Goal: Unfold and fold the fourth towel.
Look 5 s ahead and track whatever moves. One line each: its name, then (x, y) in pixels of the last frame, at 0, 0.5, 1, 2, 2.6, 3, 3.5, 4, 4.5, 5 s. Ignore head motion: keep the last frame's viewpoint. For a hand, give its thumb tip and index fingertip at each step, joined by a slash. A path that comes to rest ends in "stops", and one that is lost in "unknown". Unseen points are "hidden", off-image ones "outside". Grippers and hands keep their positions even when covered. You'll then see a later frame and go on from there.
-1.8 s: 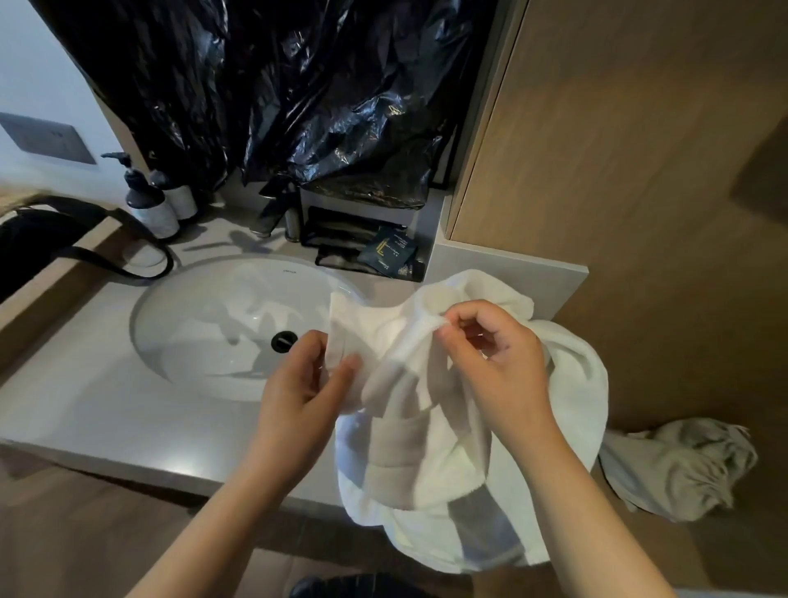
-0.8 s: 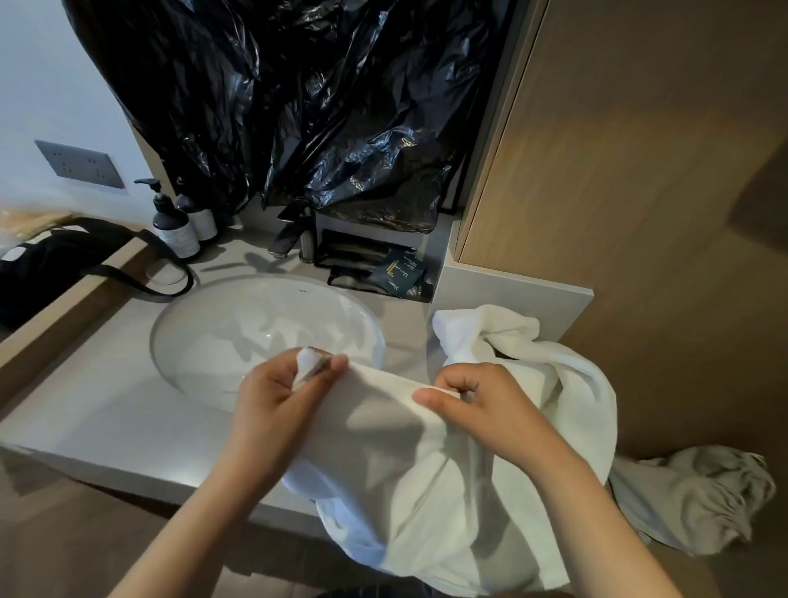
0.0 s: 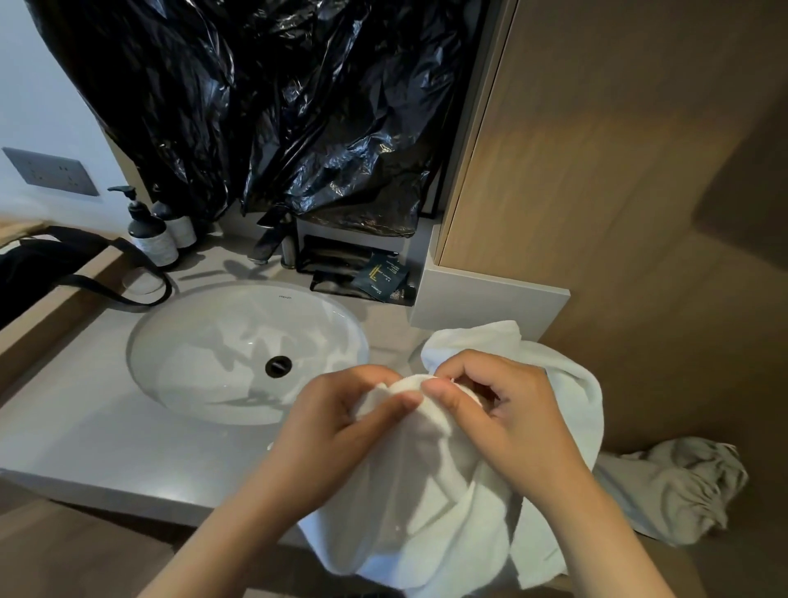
white hand towel: (406, 475) (382, 457) (405, 481) (403, 443) (456, 407) (444, 401) (463, 449) (465, 397) (468, 425) (452, 432)
left hand: (417, 394)/(420, 400) (319, 337)/(324, 355) (422, 420)/(438, 385) (356, 352)/(362, 356) (450, 467)/(439, 407) (396, 455)/(390, 424) (470, 381)/(472, 369) (398, 288)/(373, 312) (455, 349)/(441, 290) (416, 331)/(399, 344)
right hand: (428, 376)/(435, 399) (462, 420)/(489, 437) (434, 400)/(442, 411) (464, 395)/(460, 425) (541, 349)/(525, 345) (546, 334)/(533, 341) (505, 343)/(493, 346) (564, 330)/(567, 347) (522, 360)/(516, 361) (559, 387)/(536, 376)

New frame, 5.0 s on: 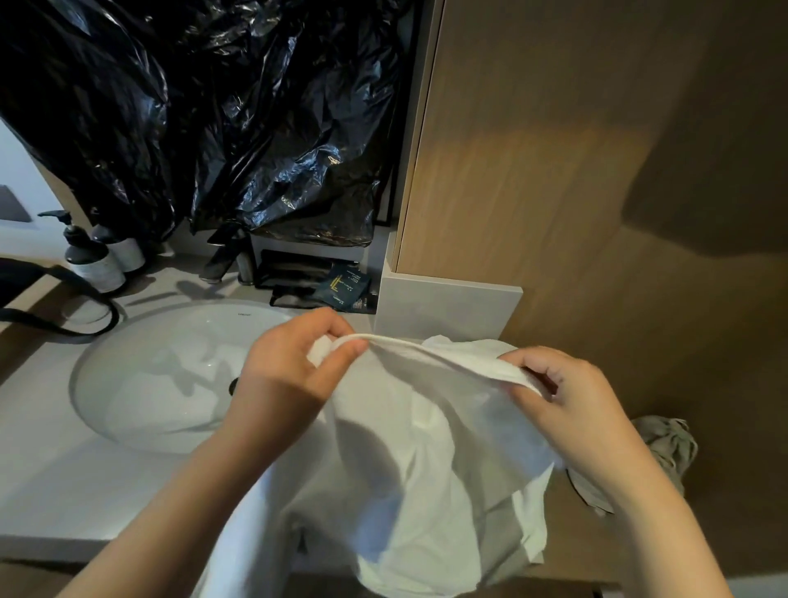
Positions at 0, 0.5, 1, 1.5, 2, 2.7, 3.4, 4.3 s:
white hand towel: (406, 438) (408, 444) (399, 452) (398, 473) (399, 459) (406, 477) (418, 475) (351, 335)
left hand: (363, 341)/(348, 356) (340, 348)/(325, 346) (355, 330)/(345, 346) (364, 375)/(368, 394) (360, 341)/(368, 363) (381, 381)/(397, 390) (385, 374)/(412, 372) (302, 164)/(326, 175)
right hand: (508, 383)/(484, 374) (555, 359)/(537, 349) (486, 374)/(461, 345) (450, 396)/(436, 381) (446, 358)/(450, 370) (407, 376)/(414, 381) (399, 375)/(406, 393) (416, 315)/(410, 330)

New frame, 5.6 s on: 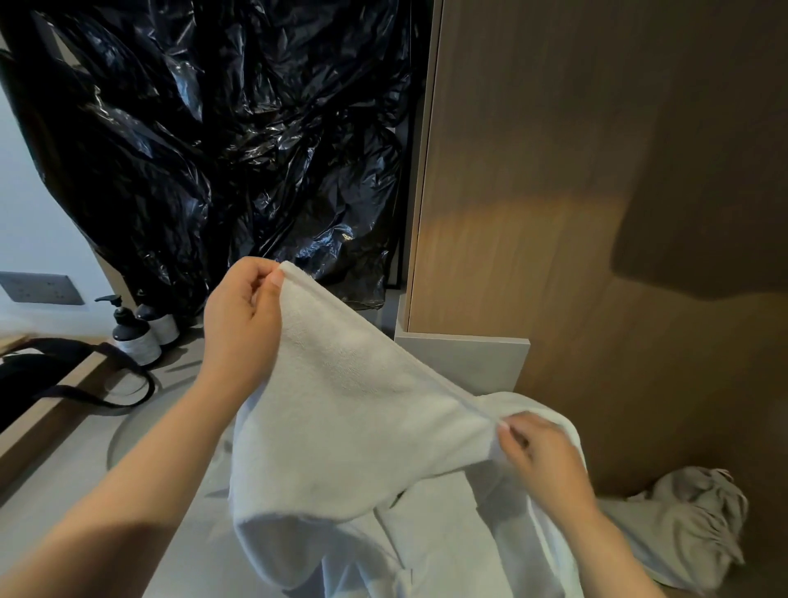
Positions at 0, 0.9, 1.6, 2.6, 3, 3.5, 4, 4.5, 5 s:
white hand towel: (351, 425) (404, 365) (406, 430) (433, 476) (432, 474) (435, 475) (435, 499) (432, 486) (415, 477)
left hand: (271, 272)/(286, 278) (230, 230)/(243, 233) (313, 305)/(316, 307) (431, 493)/(419, 465) (424, 469)/(411, 471) (437, 465)/(417, 442) (439, 509)/(403, 443) (374, 429)/(391, 420) (358, 397)/(396, 399)
right hand: (499, 427)/(496, 443) (573, 274)/(562, 267) (537, 325)/(531, 318) (468, 510)/(468, 471) (465, 523)/(468, 481) (493, 485)/(490, 483) outside (512, 488)/(500, 476) (413, 342)/(399, 344)

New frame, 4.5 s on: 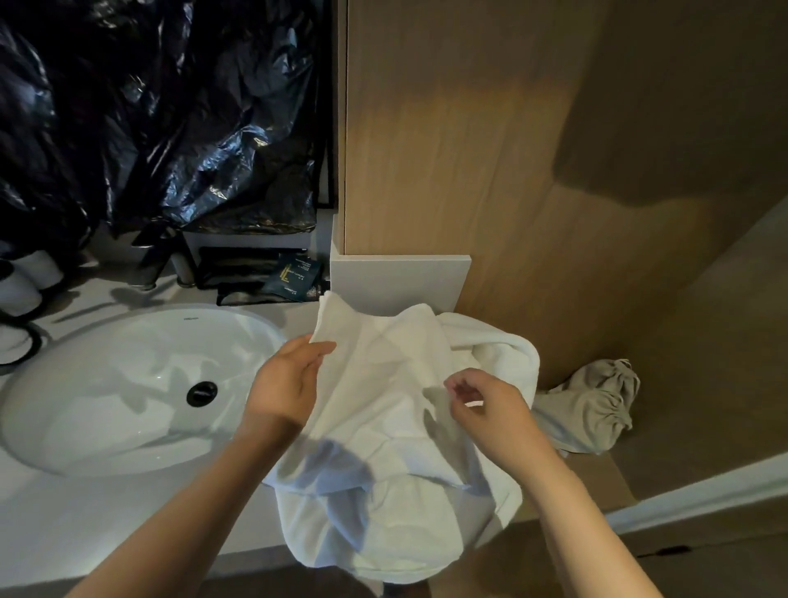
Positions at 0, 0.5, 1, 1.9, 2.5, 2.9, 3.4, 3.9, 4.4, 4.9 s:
white hand towel: (376, 407) (355, 403) (364, 353) (389, 358) (374, 347) (384, 390) (378, 393) (392, 383) (401, 324) (397, 315)
left hand: (311, 359)/(330, 347) (284, 326)/(328, 324) (319, 311)/(310, 295) (323, 328)/(304, 346) (289, 269)/(254, 305) (298, 340)/(264, 367) (300, 334)/(277, 358) (280, 396)/(244, 403) (226, 267)/(207, 287) (191, 182)/(189, 179)
right hand: (453, 398)/(442, 389) (342, 259)/(326, 263) (385, 153)/(379, 163) (435, 150)/(431, 158) (467, 194)/(479, 218) (492, 281)/(490, 301) (479, 299)/(478, 298) (518, 244)/(511, 239) (577, 198)/(569, 191) (602, 196)/(592, 191)

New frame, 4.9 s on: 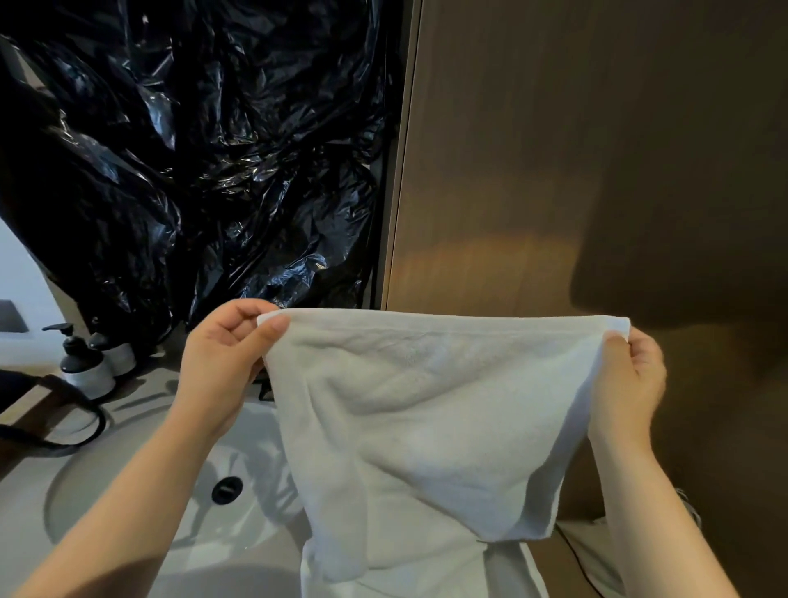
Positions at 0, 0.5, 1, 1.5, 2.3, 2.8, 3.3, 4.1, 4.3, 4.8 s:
white hand towel: (431, 432) (415, 467) (414, 490) (415, 497) (449, 460) (476, 422) (448, 411) (450, 452) (439, 445) (425, 422)
left hand: (282, 318)/(278, 313) (318, 351)/(311, 337) (416, 393)/(413, 368) (403, 419)/(405, 404) (406, 455)/(409, 458) (375, 452)/(358, 475) (323, 366)/(327, 363) (339, 509)/(334, 513) (290, 453)/(291, 445) (263, 326)/(272, 314)
right hand: (614, 332)/(604, 327) (551, 396)/(551, 387) (429, 394)/(413, 378) (435, 381)/(430, 392) (496, 326)/(486, 339) (549, 272)/(535, 285) (609, 276)/(588, 287) (538, 320)/(524, 332) (563, 323)/(547, 334) (591, 313)/(577, 330)

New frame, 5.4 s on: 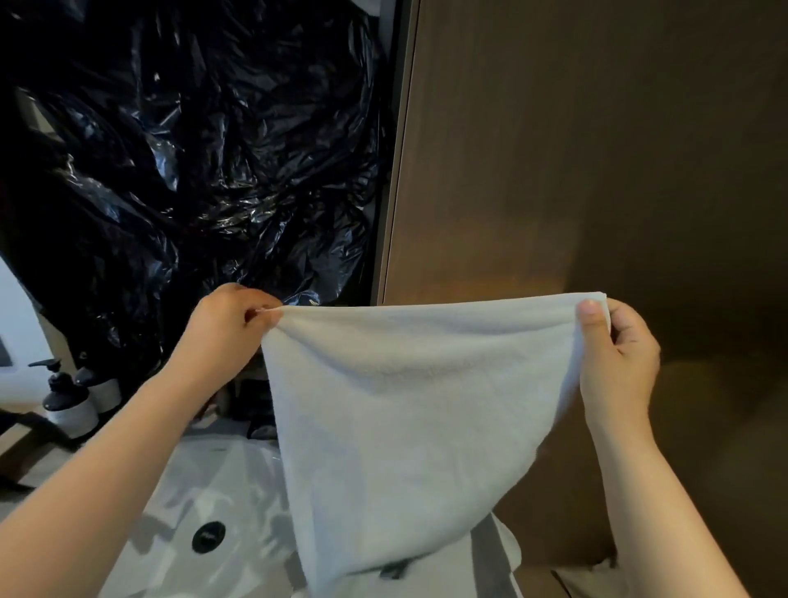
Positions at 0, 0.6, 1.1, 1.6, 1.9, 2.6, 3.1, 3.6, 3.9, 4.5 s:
white hand towel: (412, 419) (405, 394) (418, 452) (422, 445) (428, 427) (426, 463) (403, 531) (400, 541) (383, 542) (357, 589)
left hand: (274, 307)/(281, 307) (255, 253)/(263, 259) (275, 320)/(275, 341) (272, 301)/(287, 314) (288, 288)/(301, 305) (336, 314)/(346, 335) (317, 370)/(318, 389) (314, 409)/(311, 419) (342, 419)/(336, 447) (345, 455)/(360, 459)
right hand: (590, 296)/(573, 311) (609, 294)/(591, 304) (582, 347)/(569, 361) (605, 339)/(592, 348) (617, 321)/(606, 329) (544, 333)/(532, 358) (515, 381)/(511, 406) (501, 415)/(504, 423) (458, 421)/(460, 400) (393, 462)/(387, 456)

